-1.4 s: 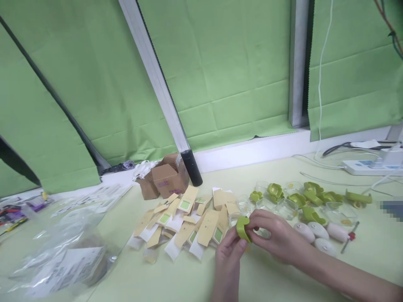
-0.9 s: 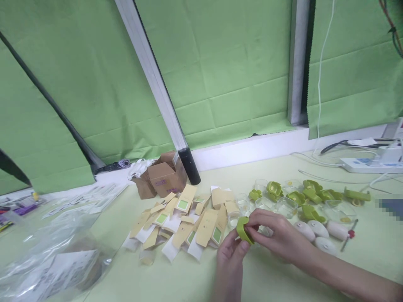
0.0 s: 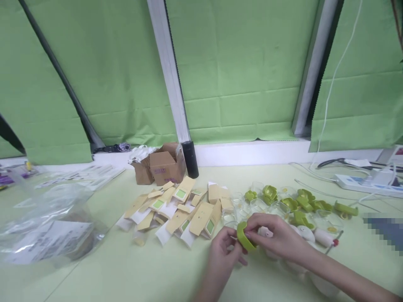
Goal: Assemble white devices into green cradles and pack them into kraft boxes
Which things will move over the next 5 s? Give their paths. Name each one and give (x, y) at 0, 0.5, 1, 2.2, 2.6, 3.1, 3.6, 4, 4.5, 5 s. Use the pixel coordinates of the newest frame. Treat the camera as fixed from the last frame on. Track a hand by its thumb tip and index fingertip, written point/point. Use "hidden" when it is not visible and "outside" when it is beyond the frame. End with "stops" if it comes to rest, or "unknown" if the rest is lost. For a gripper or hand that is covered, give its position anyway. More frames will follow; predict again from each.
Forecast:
green cradle: (245, 237) (277, 271) (268, 260) (255, 256) (255, 261) (255, 266) (255, 264) (258, 275) (261, 266) (255, 258)
white rounded device: hidden hidden hidden (267, 248) (263, 261) (263, 265) (265, 265) (269, 278) (261, 265) (257, 266)
left hand: (248, 239)/(241, 242) (265, 271)/(256, 264) (252, 251)/(264, 246) (249, 246)/(263, 243) (259, 258)/(264, 257) (260, 254)/(265, 258) (263, 268)/(262, 261) (266, 285)/(266, 265) (260, 263)/(261, 257) (274, 273)/(265, 266)
right hand: (248, 233)/(248, 241) (278, 286)/(262, 257) (271, 281)/(251, 244) (265, 265)/(259, 241) (262, 274)/(249, 253) (264, 276)/(248, 262) (266, 278)/(251, 253) (270, 284)/(255, 272) (269, 290)/(252, 248) (281, 283)/(273, 280)

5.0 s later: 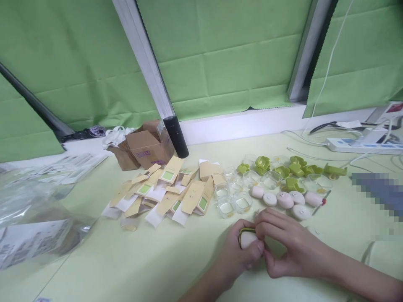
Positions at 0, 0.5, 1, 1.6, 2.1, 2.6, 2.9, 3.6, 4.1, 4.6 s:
white rounded device: (248, 240) (250, 238) (239, 234) (253, 221) stops
green cradle: (243, 169) (243, 169) (243, 169) (243, 169) (246, 163) (243, 163) (249, 154) (248, 221) (255, 234) (260, 231)
white rounded device: (269, 199) (269, 199) (269, 199) (272, 193) (284, 171) (284, 174) (285, 168) (260, 222) (263, 235) (291, 266)
left hand: (265, 243)/(256, 235) (268, 242)/(258, 237) (255, 233)/(248, 226) (247, 202)/(242, 190) (243, 165)/(239, 160) (249, 165)/(243, 162) (255, 157)/(248, 152) (248, 214)/(254, 204) (253, 229)/(257, 225) (253, 228)/(266, 223)
right hand: (271, 250)/(265, 250) (271, 250)/(265, 250) (270, 236)/(252, 220) (272, 194)/(273, 192) (281, 169)/(278, 169) (280, 171)/(276, 170) (286, 164)/(276, 161) (262, 232)/(249, 215) (263, 240)/(251, 227) (285, 262)/(276, 249)

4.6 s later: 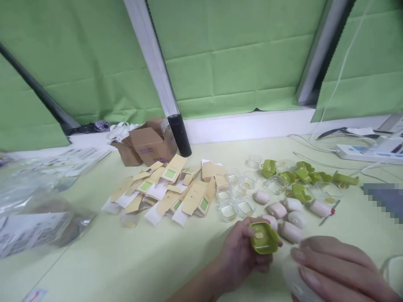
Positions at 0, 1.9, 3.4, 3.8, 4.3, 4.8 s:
green cradle: (264, 238) (215, 234) stops
white rounded device: (299, 281) hidden (210, 241) stops
green cradle: (269, 169) (269, 163) (253, 228) (256, 232) (258, 239) (261, 240)
white rounded device: (261, 197) (261, 197) (267, 226) (268, 230) (270, 238) (271, 238)
left hand: (257, 235)/(270, 230) (215, 230)/(216, 220) (251, 208)/(264, 214) (257, 213)/(274, 211) (255, 217)/(267, 220) (257, 220)/(268, 221)
right hand: (290, 275)/(283, 261) (262, 164)/(262, 157) (269, 239)/(261, 216) (272, 240)/(261, 221) (271, 242)/(253, 230) (271, 241)/(252, 230)

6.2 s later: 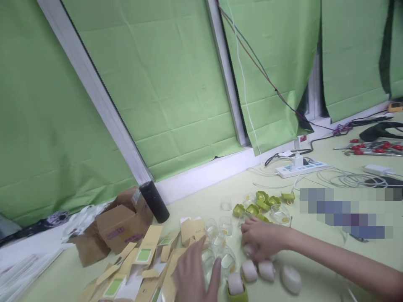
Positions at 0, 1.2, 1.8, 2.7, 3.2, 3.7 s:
green cradle: (239, 211) (233, 252) (244, 270) (243, 271) (248, 277) (243, 274)
white rounded device: (250, 248) (253, 225) (256, 257) (258, 282) (263, 287) (251, 276)
left hand: (218, 246)/(213, 230) (229, 243)/(226, 234) (236, 266)/(243, 265) (245, 276)/(246, 255) (244, 270)/(254, 265) (237, 267)/(250, 264)
right hand: (253, 259)/(247, 251) (250, 232)/(244, 218) (257, 268)/(243, 247) (258, 283)/(241, 271) (263, 289)/(243, 286) (259, 282)/(239, 259)

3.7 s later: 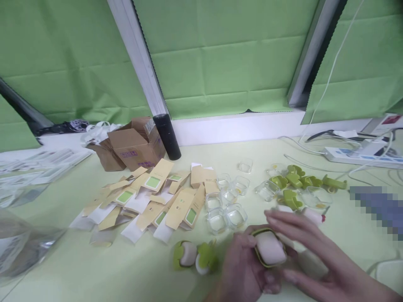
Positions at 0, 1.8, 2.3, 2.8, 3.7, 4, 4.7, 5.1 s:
green cradle: (261, 243) (195, 238) hidden hidden hidden (160, 256) stops
white rounded device: (271, 248) (183, 245) hidden hidden hidden (169, 253) stops
green cradle: (279, 181) (279, 181) (279, 181) (279, 181) (265, 208) (250, 227) (258, 247) (262, 256)
white rounded device: (262, 238) (262, 238) (262, 238) (263, 232) (332, 187) (303, 220) (291, 222) (275, 258)
left hand: (263, 239)/(272, 236) (206, 265)/(185, 229) unknown
right hand: (283, 261)/(268, 232) (280, 185)/(274, 185) (266, 162)/(264, 157) (270, 249)/(260, 236) (338, 189)/(313, 175) (303, 240)/(302, 209) (285, 237)/(284, 215) (275, 269)/(261, 251)

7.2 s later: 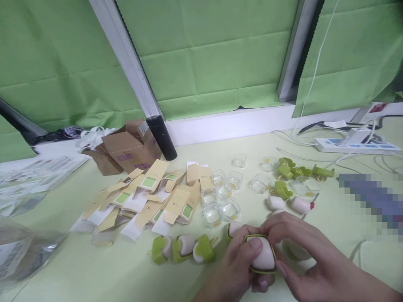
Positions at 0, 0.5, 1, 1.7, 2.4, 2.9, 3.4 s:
green cradle: (261, 256) (278, 273) (277, 275) (260, 208) stops
white rounded device: (262, 254) (280, 266) (278, 268) (271, 238) (267, 216) (267, 216) hidden
green cradle: (285, 170) (285, 170) (285, 170) (289, 163) (246, 198) (236, 210) (251, 245)
white rounded device: (276, 203) (276, 203) (276, 203) (252, 184) (285, 219) (283, 205) (259, 233)
left hand: (258, 236)/(264, 241) (264, 266)/(257, 257) (261, 264)/(263, 254) (266, 194)/(259, 182) (248, 201)/(248, 194) (223, 201)/(235, 207) (247, 234)/(262, 233)
right hand: (276, 261)/(266, 246) (275, 275)/(265, 271) (269, 273)/(257, 263) (280, 163)/(283, 161) (275, 232)/(283, 223) (286, 221)/(280, 200) (261, 250)/(247, 230)

